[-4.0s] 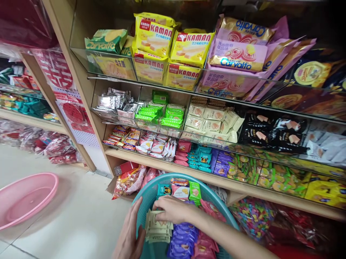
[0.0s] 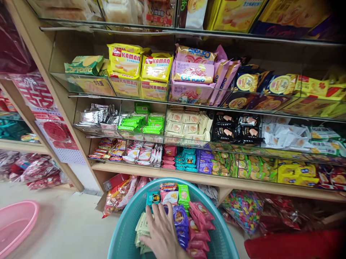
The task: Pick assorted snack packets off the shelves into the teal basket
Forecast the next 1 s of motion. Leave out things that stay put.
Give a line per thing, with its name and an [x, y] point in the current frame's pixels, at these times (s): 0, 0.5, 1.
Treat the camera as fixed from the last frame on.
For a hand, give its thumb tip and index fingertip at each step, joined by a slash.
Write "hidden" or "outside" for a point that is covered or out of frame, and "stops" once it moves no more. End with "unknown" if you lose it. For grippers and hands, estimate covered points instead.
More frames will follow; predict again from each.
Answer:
stack of cream snack packets: [142, 232] [144, 227] [150, 224]
right hand: [136, 236]/[146, 207] [139, 228]/[147, 203] [152, 216]/[159, 193]

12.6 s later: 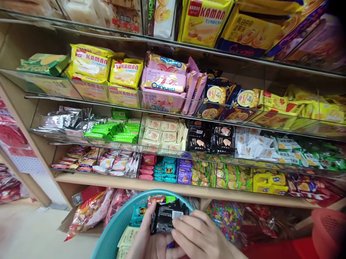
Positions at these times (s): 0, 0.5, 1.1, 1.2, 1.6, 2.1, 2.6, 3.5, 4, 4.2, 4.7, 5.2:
stack of black snack packets: [167, 219] [169, 228] [163, 231] [165, 232] [172, 246] [167, 234] [163, 232] [147, 256] outside outside outside outside
black snack packet: [171, 214] [173, 211] [187, 229] [196, 233] [180, 246] [172, 237] hidden hidden hidden hidden hidden hidden
left hand: [158, 201]/[183, 215] [157, 205]/[182, 223] [155, 212]/[177, 221] [157, 212]/[182, 225] [169, 228]/[184, 239] [166, 229]/[171, 229] [164, 230]/[174, 225] [147, 247]/[159, 238] [97, 256]/[113, 247] outside/[114, 253] outside outside
right hand: [187, 248]/[173, 235] [179, 202]/[178, 198] [187, 213]/[182, 213] [192, 218]/[188, 222] [169, 243]/[164, 229] [168, 216]/[169, 194] [175, 249]/[162, 207] outside/[141, 226] outside outside outside outside

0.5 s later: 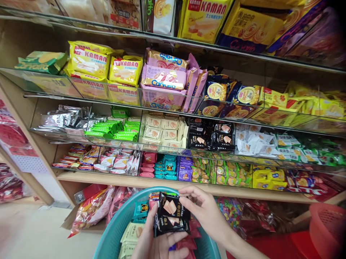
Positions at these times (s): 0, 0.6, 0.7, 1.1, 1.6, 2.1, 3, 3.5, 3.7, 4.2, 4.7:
stack of black snack packets: [171, 224] [164, 226] [166, 227] [174, 241] [169, 229] [164, 227] [150, 250] outside outside outside outside
black snack packet: [174, 206] [189, 224] [197, 228] [182, 240] [174, 232] hidden hidden hidden hidden hidden hidden
left hand: [159, 202]/[183, 218] [157, 208]/[179, 217] [159, 209]/[184, 220] [171, 224]/[186, 234] [167, 225]/[172, 224] [166, 225]/[175, 221] [149, 241]/[161, 233] [100, 251]/[116, 242] [102, 258]/[117, 248] outside/[120, 254] outside/[120, 256]
right hand: [180, 198]/[179, 195] [188, 209]/[183, 209] [193, 214]/[190, 217] [171, 237]/[166, 224] [170, 212]/[170, 191] [177, 243]/[163, 203] outside/[143, 222] outside outside outside outside

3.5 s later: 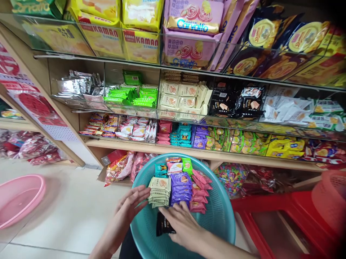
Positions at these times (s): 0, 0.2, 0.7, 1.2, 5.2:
stack of black snack packets: [164, 223] [158, 220] [151, 223] [155, 218] hidden
left hand: [137, 190]/[146, 187] [139, 195]/[148, 190] [142, 199]/[151, 194] [143, 199]/[151, 195] unknown
right hand: [169, 237]/[159, 209] [162, 236]/[153, 209] [160, 230]/[149, 212] [162, 215]/[157, 208] [211, 169]/[210, 162]

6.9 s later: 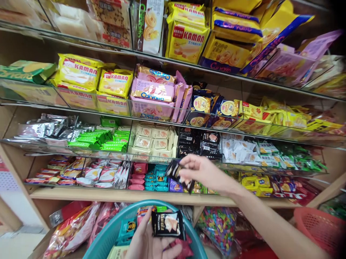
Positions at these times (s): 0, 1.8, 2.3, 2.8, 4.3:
black snack packet: [180, 175] hidden [171, 228] hidden hidden
black snack packet: [210, 149] [210, 151] [213, 149] [173, 213] hidden
right hand: [179, 172]/[181, 168] [212, 151]/[210, 151] [214, 147]/[212, 147] [173, 207]/[172, 209] [188, 141]/[185, 136]

